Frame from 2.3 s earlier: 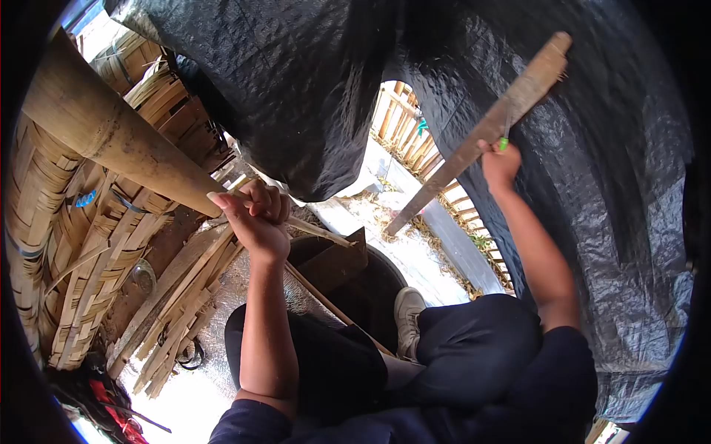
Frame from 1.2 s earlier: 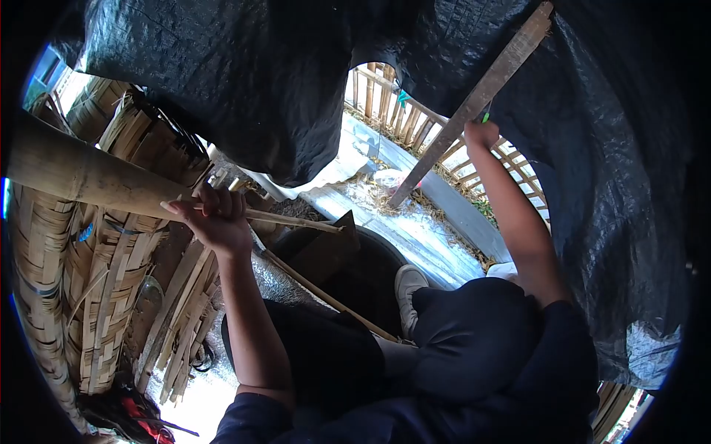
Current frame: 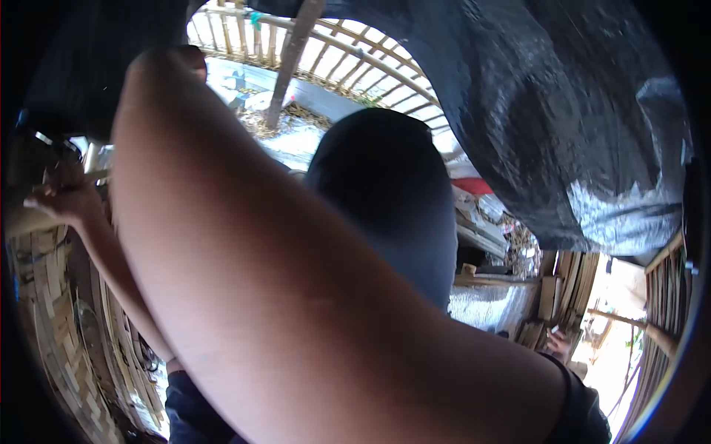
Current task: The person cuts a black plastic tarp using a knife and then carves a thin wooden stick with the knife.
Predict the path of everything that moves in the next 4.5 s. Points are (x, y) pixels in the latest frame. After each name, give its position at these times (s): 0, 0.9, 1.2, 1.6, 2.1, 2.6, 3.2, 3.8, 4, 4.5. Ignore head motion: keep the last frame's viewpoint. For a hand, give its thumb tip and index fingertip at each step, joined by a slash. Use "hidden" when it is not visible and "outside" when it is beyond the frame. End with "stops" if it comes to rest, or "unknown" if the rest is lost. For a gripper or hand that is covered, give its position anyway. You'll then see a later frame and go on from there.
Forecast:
thin bamboo stick: (94, 175) (107, 164) (112, 161) (112, 158) (107, 155) (101, 160) (88, 159) (74, 156) (75, 155) (78, 165)
green-handled knife: hidden hidden (188, 158) (185, 113) (192, 29) (179, 111) (149, 63) outside outside outside
long wooden plank: (294, 47) (294, 47) (294, 47) (294, 47) (294, 47) (294, 47) (294, 47) (172, 31) (169, 34) (138, 17)
left hand: (33, 201)/(56, 193) (28, 201)/(55, 189) (29, 202)/(54, 187) (28, 197)/(54, 181) stops
right hand: (235, 100)/(252, 103) (190, 168)/(194, 171) (182, 165)/(186, 171) (175, 168)/(181, 169) (185, 31)/(188, 44) (182, 109)/(190, 120) (135, 73)/(150, 75) outside outside (143, 10)/outside

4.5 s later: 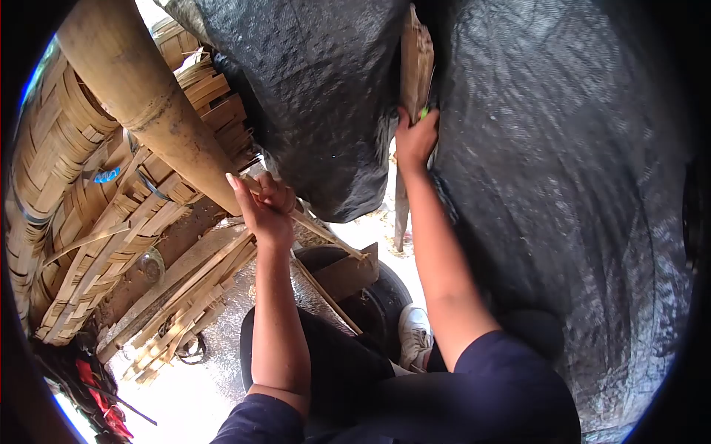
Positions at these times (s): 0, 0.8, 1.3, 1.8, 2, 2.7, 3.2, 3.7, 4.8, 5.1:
thin bamboo stick: (304, 221) (309, 221) (319, 222) (330, 222) (320, 229) (324, 261) (337, 258) (333, 241) stops
green-handled knife: (424, 111) (551, 129) (546, 110) (533, 106) (502, 115) (381, 243) (360, 273) (363, 269) (336, 246) (348, 257)
long wooden plank: (410, 128) (501, 164) (508, 157) (512, 163) (454, 190) stops
left hand: (228, 179)/(265, 199) (224, 178)/(259, 197) (222, 188)/(259, 205) (237, 175)/(276, 196) (230, 182)/(268, 202) (239, 221)/(278, 240) (246, 217)/(286, 237) (233, 204)/(274, 223) (229, 194)/(272, 208) (232, 195)/(276, 213)
right hand: (401, 109)/(423, 114) (529, 128)/(547, 139) (532, 116)/(552, 112) (534, 120)/(552, 115) (503, 138)/(506, 129) (384, 242)/(377, 252) (358, 278)/(360, 282) (359, 275)/(358, 277) (335, 255)/(337, 250) (341, 274)/(343, 273)

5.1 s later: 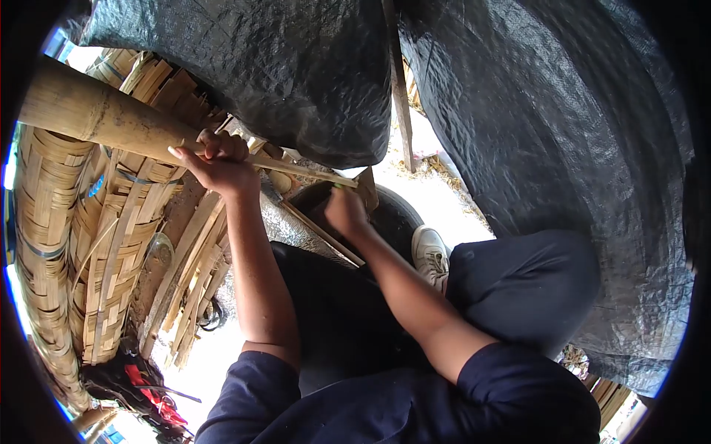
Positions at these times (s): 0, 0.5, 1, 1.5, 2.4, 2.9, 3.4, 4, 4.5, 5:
thin bamboo stick: (271, 164) (271, 167) (273, 169) (276, 172) (289, 167) (282, 168) (281, 167) (275, 166) (284, 161) (266, 169)
green-handled knife: (336, 186) (323, 184) (328, 188) (304, 183) (316, 187) (302, 181) (298, 174) (333, 190) (339, 190) (309, 182)
left hand: (170, 153)/(213, 154) (171, 153)/(215, 152) (176, 153)/(217, 156) (175, 161)/(219, 161) (211, 137)/(242, 146) (194, 142)/(226, 144) (198, 141)/(230, 140) (183, 144)/(215, 140) (199, 129)/(234, 130) (178, 146)/(207, 144)
right hand: (331, 206)/(334, 204) (319, 193)/(322, 193) (327, 196)/(329, 201) (306, 194)/(308, 192) (315, 189)/(318, 197) (304, 189)/(310, 196) (300, 186)/(302, 185) (331, 197)/(334, 199) (337, 195)/(340, 199) (302, 191)/(309, 191)

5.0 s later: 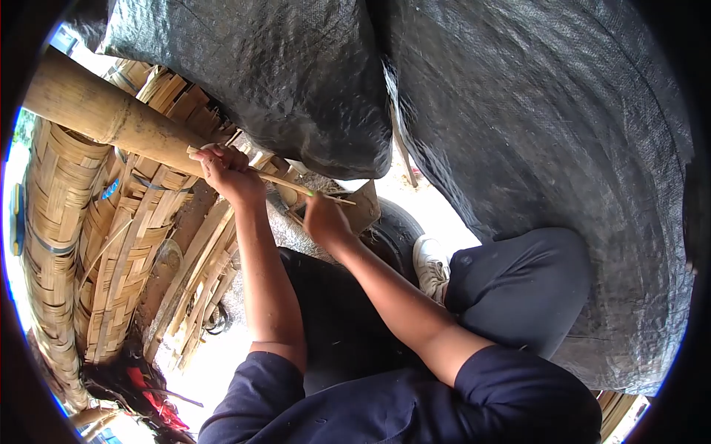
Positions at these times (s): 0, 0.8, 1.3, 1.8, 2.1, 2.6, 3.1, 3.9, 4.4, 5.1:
green-handled knife: (313, 193) (347, 204) (345, 202) (345, 203) (327, 198) (348, 208) (353, 211) (353, 212) (324, 196) (358, 222)
right hand: (307, 202)/(314, 202) (341, 214)/(343, 202) (340, 209)/(342, 207) (338, 213)/(339, 210) (321, 207)/(324, 205) (348, 215)/(351, 217) (346, 216)/(352, 220) (353, 217)/(356, 224) (321, 202)/(323, 206) (355, 227)/(358, 230)

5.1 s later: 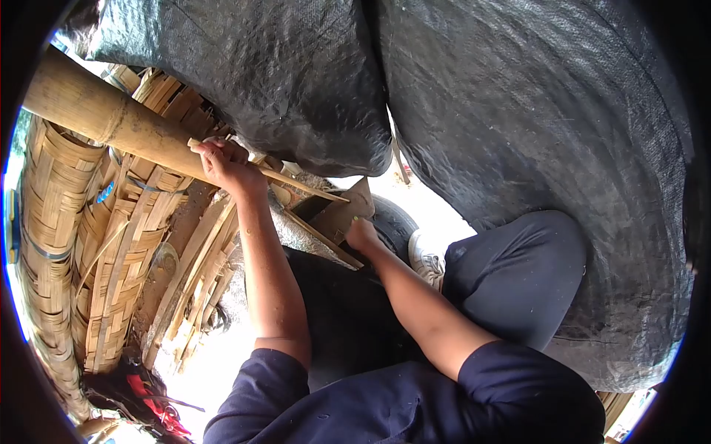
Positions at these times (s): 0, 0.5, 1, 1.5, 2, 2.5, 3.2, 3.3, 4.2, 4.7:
thin bamboo stick: (272, 174) (271, 175) (272, 178) (269, 174) (279, 168) (273, 169) (279, 169) (281, 163) (278, 165) (283, 159)
green-handled knife: (354, 219) (321, 191) (332, 203) (335, 200) (349, 209) (357, 215) (359, 212) (357, 211) (366, 199) (336, 186)
left hand: (193, 147)/(220, 146) (193, 148)/(221, 148) (193, 149)/(217, 151) (194, 146)/(221, 147) (207, 134)/(234, 138) (202, 138)/(229, 140) (202, 136)/(229, 136) (209, 132)/(235, 131) (206, 145)/(226, 132) (217, 130)/(238, 136)
right hand: (351, 224)/(355, 227) (314, 196)/(317, 203) (326, 204)/(332, 209) (331, 202)/(334, 203) (342, 214)/(344, 219) (355, 215)/(357, 220) (355, 210)/(358, 222) (354, 210)/(357, 226) (363, 196)/(362, 209) (332, 194)/(337, 196)

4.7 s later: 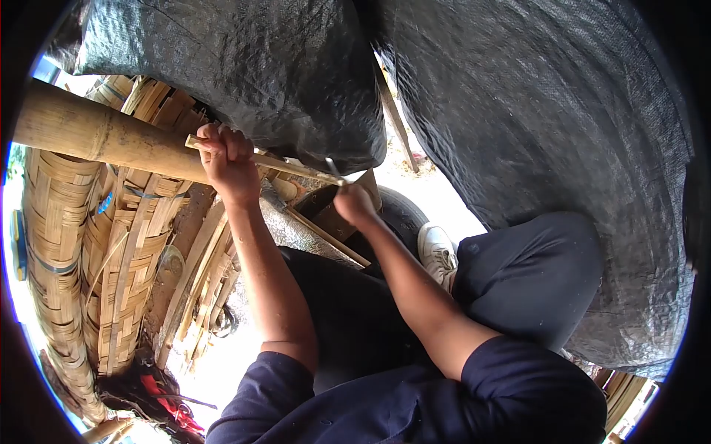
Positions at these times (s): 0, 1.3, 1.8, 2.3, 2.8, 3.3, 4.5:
green-handled knife: (340, 181) (331, 188) (316, 188) (348, 194) (358, 198) (359, 196) (323, 184)
left hand: (200, 140)/(224, 142) (177, 164)/(214, 163) (175, 167)/(212, 165) (180, 158)/(217, 158) (180, 159)/(216, 160) (178, 159)/(215, 156) (184, 149)/(224, 145)
right hand: (335, 190)/(342, 191) (328, 198)/(331, 199) (316, 193)/(319, 194) (348, 203)/(350, 206) (350, 201)/(352, 204) (352, 200)/(352, 202) (321, 190)/(322, 197)

